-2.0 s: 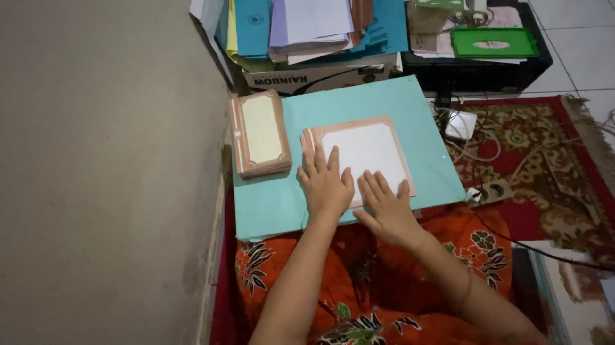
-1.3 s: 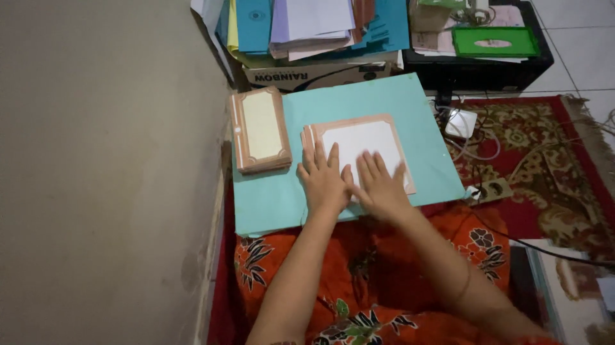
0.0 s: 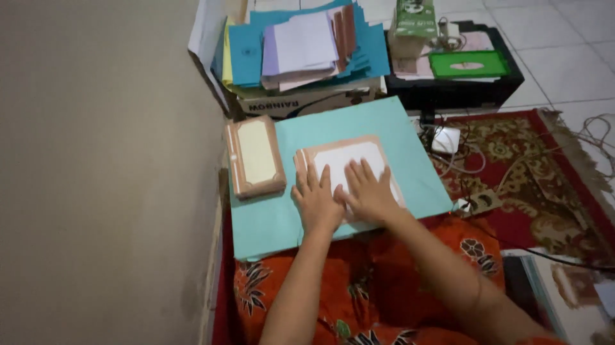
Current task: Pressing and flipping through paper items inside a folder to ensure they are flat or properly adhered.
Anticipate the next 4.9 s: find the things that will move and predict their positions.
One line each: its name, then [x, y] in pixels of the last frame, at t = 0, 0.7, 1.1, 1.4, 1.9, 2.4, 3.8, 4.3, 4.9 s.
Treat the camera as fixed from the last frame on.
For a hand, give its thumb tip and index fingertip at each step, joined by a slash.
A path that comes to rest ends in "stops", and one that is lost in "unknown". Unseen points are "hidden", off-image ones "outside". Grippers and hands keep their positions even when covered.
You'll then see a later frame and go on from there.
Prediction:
right hand: [342, 193]/[348, 170] [344, 205]/[357, 181] [336, 175]/[346, 155] [346, 203]/[352, 179] [343, 202]/[355, 179] [349, 229]/[359, 201] [376, 230]/[387, 202] [335, 170]/[346, 152] [333, 170]/[346, 151]

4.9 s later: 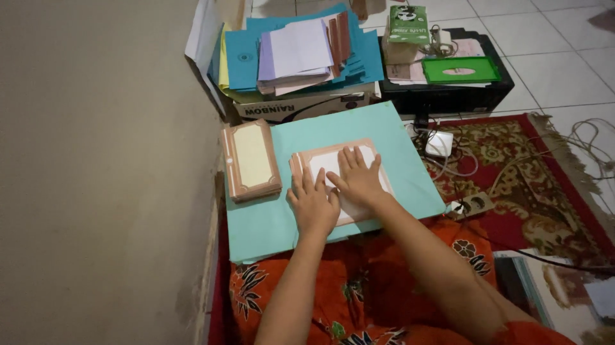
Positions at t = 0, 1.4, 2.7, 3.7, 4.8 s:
left hand: [335, 189]/[321, 170] [357, 193]/[342, 172] [375, 234]/[363, 205] [360, 220]/[349, 191] [368, 243]/[362, 207]
right hand: [328, 173]/[341, 155] [374, 194]/[381, 172] stops

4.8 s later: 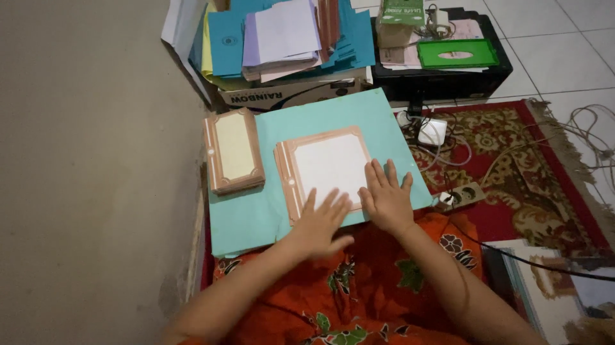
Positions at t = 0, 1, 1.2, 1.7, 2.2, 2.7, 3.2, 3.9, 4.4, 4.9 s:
left hand: [353, 239]/[349, 203] [334, 250]/[322, 214] [352, 196]/[338, 165] [356, 231]/[344, 193] [360, 248]/[354, 204] [351, 207]/[338, 173] [350, 236]/[340, 194] [344, 205]/[339, 166] [350, 246]/[356, 199] [361, 243]/[353, 193]

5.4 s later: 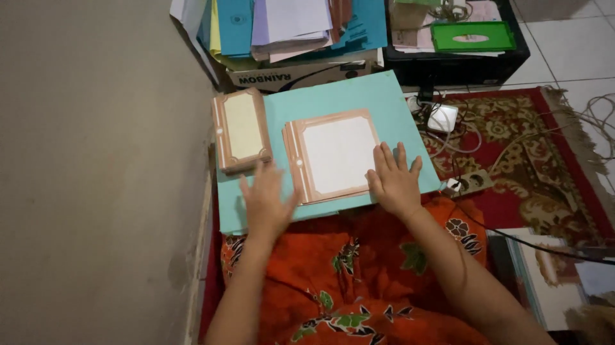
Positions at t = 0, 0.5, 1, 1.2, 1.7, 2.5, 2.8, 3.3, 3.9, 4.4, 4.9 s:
folded card with brown border: [242, 128] [237, 146] [297, 155] [326, 147] [346, 152] [341, 156] stops
left hand: [304, 188]/[286, 170] [237, 166]/[199, 167] [297, 190]/[287, 179] [331, 189]/[323, 173] [317, 182]/[294, 166] [332, 166]/[309, 149] [327, 165]/[309, 148] [327, 166]/[310, 149] [328, 169]/[312, 151] [330, 169]/[311, 152] [327, 165]/[309, 149]
right hand: [370, 172]/[376, 150] [370, 172]/[381, 146] [317, 199]/[320, 161] [337, 194]/[352, 157] [390, 171]/[395, 160] [347, 171]/[338, 152] [337, 163]/[337, 142] [333, 145]/[334, 128] [335, 150]/[340, 133] [338, 175]/[342, 156] [345, 195]/[349, 172]

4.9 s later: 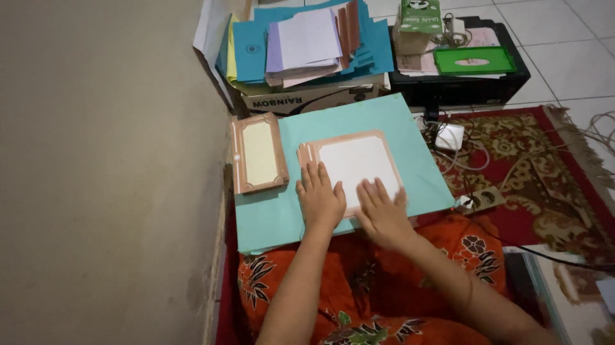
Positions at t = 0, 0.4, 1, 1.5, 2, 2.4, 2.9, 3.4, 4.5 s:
right hand: [357, 211]/[360, 188] [365, 212]/[371, 188] [360, 214]/[363, 190] [350, 183]/[356, 163] [338, 157]/[344, 141] [379, 219]/[386, 194] [341, 157]/[349, 141] [351, 186]/[357, 166] [353, 203]/[359, 182]

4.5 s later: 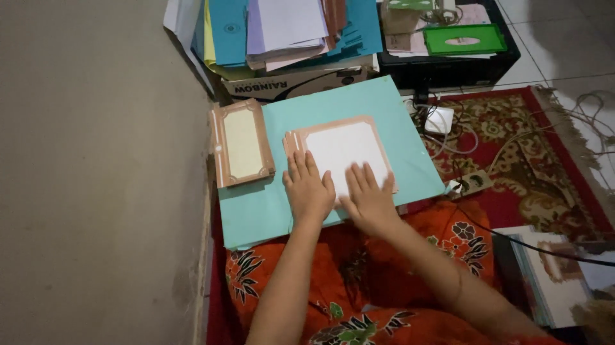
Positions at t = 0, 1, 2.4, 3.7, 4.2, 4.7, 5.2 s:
left hand: [327, 172]/[308, 154] [329, 172]/[309, 154] [327, 170]/[307, 153] [328, 171]/[306, 154] [327, 172]/[302, 155] [335, 179]/[313, 156] [363, 158]/[348, 134]
right hand: [342, 195]/[349, 172] [345, 206]/[348, 181] [379, 204]/[390, 180] [342, 198]/[351, 174] [331, 165]/[339, 142] [378, 180]/[387, 155] [378, 181]/[383, 157]

